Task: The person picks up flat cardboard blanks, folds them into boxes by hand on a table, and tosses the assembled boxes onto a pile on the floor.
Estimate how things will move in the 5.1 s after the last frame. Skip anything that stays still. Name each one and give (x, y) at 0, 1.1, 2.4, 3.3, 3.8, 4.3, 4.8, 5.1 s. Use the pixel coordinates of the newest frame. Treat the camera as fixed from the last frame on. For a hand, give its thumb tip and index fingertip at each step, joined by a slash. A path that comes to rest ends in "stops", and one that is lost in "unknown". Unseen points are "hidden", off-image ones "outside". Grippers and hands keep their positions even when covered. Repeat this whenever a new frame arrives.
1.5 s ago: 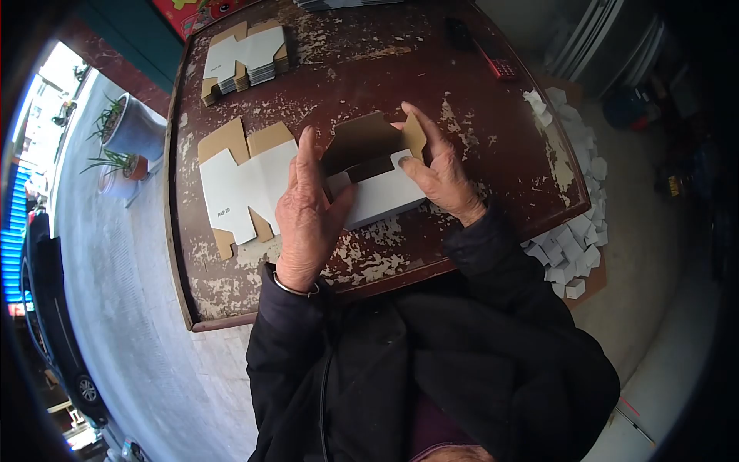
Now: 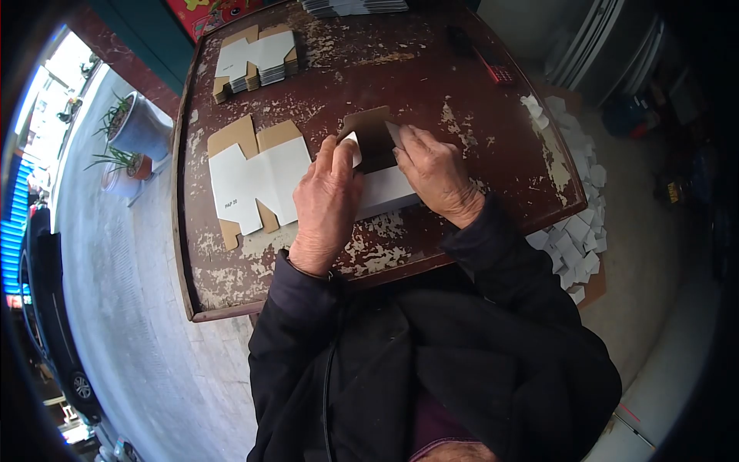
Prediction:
white cardboard box: (376, 167) (375, 168) (375, 174) (378, 178) (366, 188) (364, 196) (347, 202) (343, 204)
left hand: (351, 182)/(349, 145) (352, 176)/(345, 143) (360, 175)/(354, 161) (356, 169)/(351, 160) (364, 216)/(319, 167) (388, 243)/(338, 167) (366, 221)/(312, 163) (315, 188)/(302, 160)
right hand: (403, 154)/(400, 129) (403, 162)/(389, 125) (390, 172)/(379, 143) (383, 156)/(367, 135) (387, 168)/(379, 150) (383, 180)/(366, 150) (368, 189)/(358, 149) (360, 205)/(363, 156)

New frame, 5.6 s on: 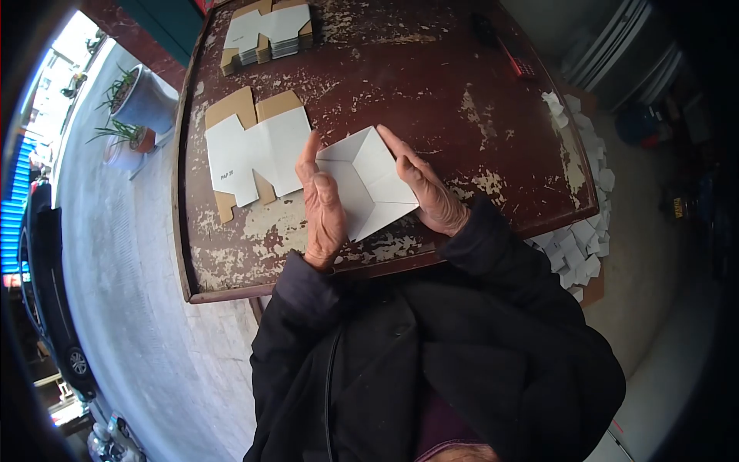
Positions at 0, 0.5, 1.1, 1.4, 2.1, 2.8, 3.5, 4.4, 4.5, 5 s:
white cardboard box: (363, 184) (363, 180) (364, 175) (358, 172) (362, 189) (366, 206) (400, 230) (422, 297) (424, 301) (424, 294)
left hand: (325, 172)/(319, 135) (355, 207)/(311, 139) (381, 231)/(304, 145) (379, 231)/(296, 141) (366, 262)/(299, 154) (361, 287)/(306, 166) (385, 352)/(349, 193) (402, 384)/(384, 234) (405, 387)/(389, 238) (411, 370)/(390, 241)
right hand: (395, 161)/(382, 129) (393, 155)/(384, 123) (409, 150)/(387, 142) (415, 171)/(396, 155) (426, 190)/(412, 165) (428, 232)/(422, 181) (424, 254)/(399, 195) (429, 300)/(394, 255) (432, 303)/(395, 260) (435, 280)/(393, 239)

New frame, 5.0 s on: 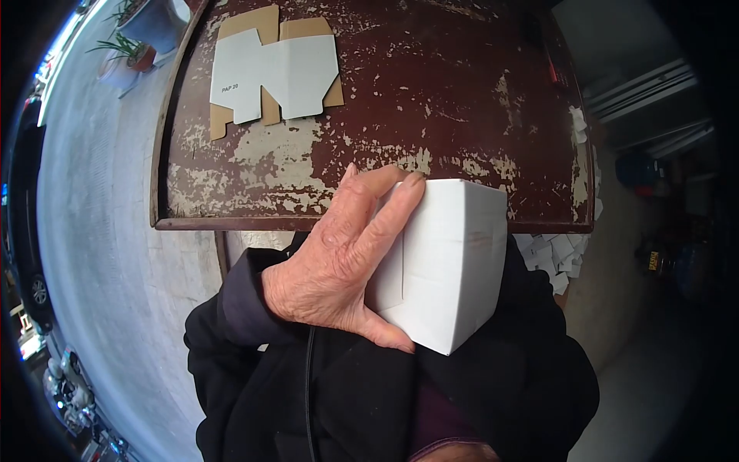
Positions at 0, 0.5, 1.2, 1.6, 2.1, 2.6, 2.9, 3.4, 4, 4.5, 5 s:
white cardboard box: (436, 261) (433, 256) (432, 252) (428, 250) (433, 240) (441, 228) (422, 212) (416, 181) (426, 115) (436, 110) (434, 109)
left hand: (414, 344)/(434, 188) (410, 332)/(417, 175) (403, 330)/(418, 175) (397, 334)/(401, 171) (411, 329)/(418, 172) (416, 315)/(432, 170) (414, 303)/(422, 156) (407, 276)/(355, 141) (405, 196)/(390, 124) (416, 155)/(418, 109) (414, 121)/(400, 70)
right hand: (441, 250)/(403, 196) (467, 254)/(440, 188) (442, 283)/(434, 204) (444, 257)/(410, 149) (480, 288)/(427, 164) (483, 241)/(426, 149) (402, 194)/(363, 156) (462, 188)/(432, 177) (437, 176)/(448, 176) (472, 142)/(480, 124) (455, 141)/(463, 106)

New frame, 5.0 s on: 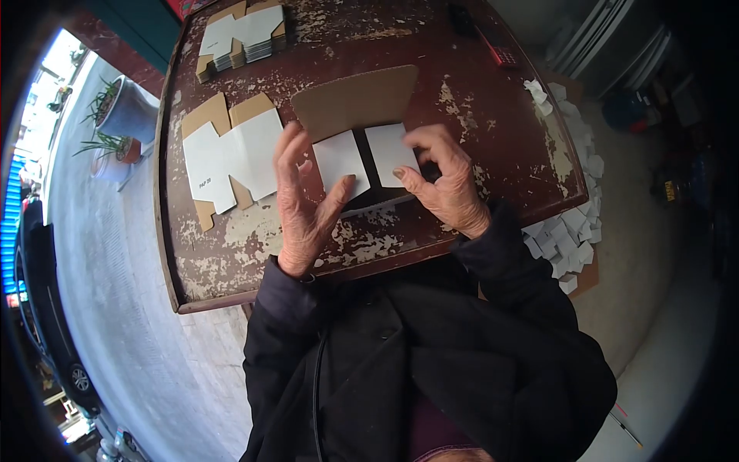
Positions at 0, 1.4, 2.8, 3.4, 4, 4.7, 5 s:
white cardboard box: (365, 157) (374, 177) (375, 172) stops
left hand: (350, 176)/(319, 138) (369, 226)/(354, 160) (369, 216)/(361, 169) (368, 218)/(354, 163) (363, 210)/(352, 160) (366, 215)/(363, 171) (367, 216)/(364, 173)
right hand: (399, 176)/(392, 143) (399, 213)/(395, 157) (396, 207)/(395, 161) (396, 200)/(397, 154) (399, 196)/(397, 156) (396, 195)/(392, 164) (403, 191)/(391, 167)

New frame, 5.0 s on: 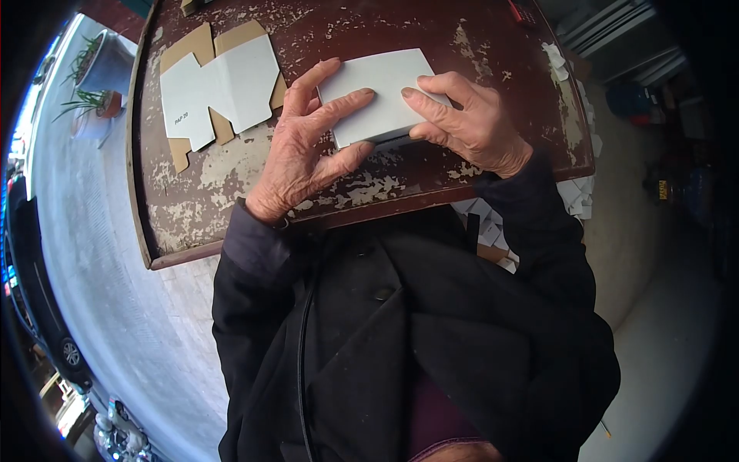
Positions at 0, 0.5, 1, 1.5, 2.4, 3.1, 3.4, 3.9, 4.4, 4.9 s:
white cardboard box: (381, 99) (381, 98) (387, 100) (384, 98) (381, 100) (384, 100) (385, 99) (376, 100) (364, 97) (365, 97)
left hand: (371, 150)/(372, 99) (372, 148)/(373, 96) (375, 151)/(370, 98) (372, 150)/(367, 99) (368, 148)/(367, 97) (364, 147)/(359, 94) (363, 150)/(356, 93) (368, 151)/(342, 66) (359, 129)/(309, 52) (348, 124)/(314, 50)
right hand: (415, 126)/(404, 95) (417, 134)/(404, 102) (445, 128)/(428, 97) (445, 122)/(426, 102) (430, 136)/(424, 113) (427, 138)/(419, 91) (420, 135)/(423, 81) (409, 139)/(424, 84) (401, 145)/(415, 99) (411, 145)/(412, 116)

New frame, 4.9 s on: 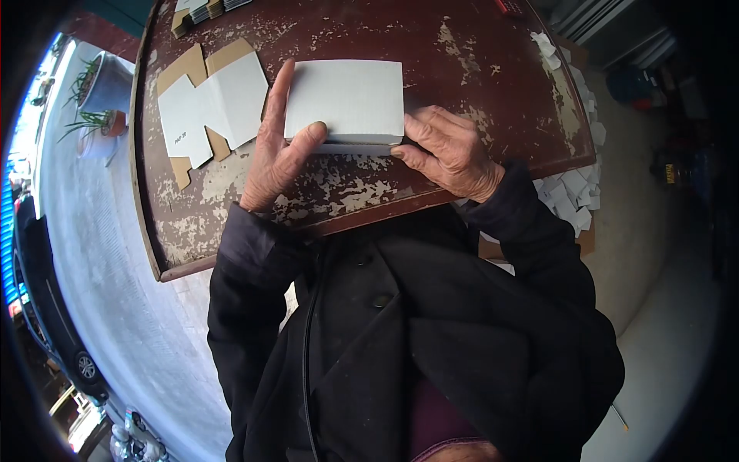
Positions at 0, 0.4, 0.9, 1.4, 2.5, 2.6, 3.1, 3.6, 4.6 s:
white cardboard box: (345, 106) (346, 106) (345, 107) (341, 109) (341, 110) (341, 110) (341, 110) (333, 103) (327, 101)
left hand: (329, 134)/(294, 65) (319, 130)/(304, 69) (320, 131)/(306, 68) (335, 135)/(310, 76) (360, 133)/(362, 117) (356, 132)/(359, 116) (376, 119)/(364, 128) (360, 113)/(354, 110) (338, 146)/(357, 117)
right hand: (396, 149)/(393, 120) (395, 146)/(396, 131) (396, 147)/(392, 139) (396, 153)/(389, 140) (396, 158)/(380, 137) (395, 159)/(379, 137) (397, 164)/(381, 142) (395, 158)/(378, 140) (394, 163)/(384, 137)

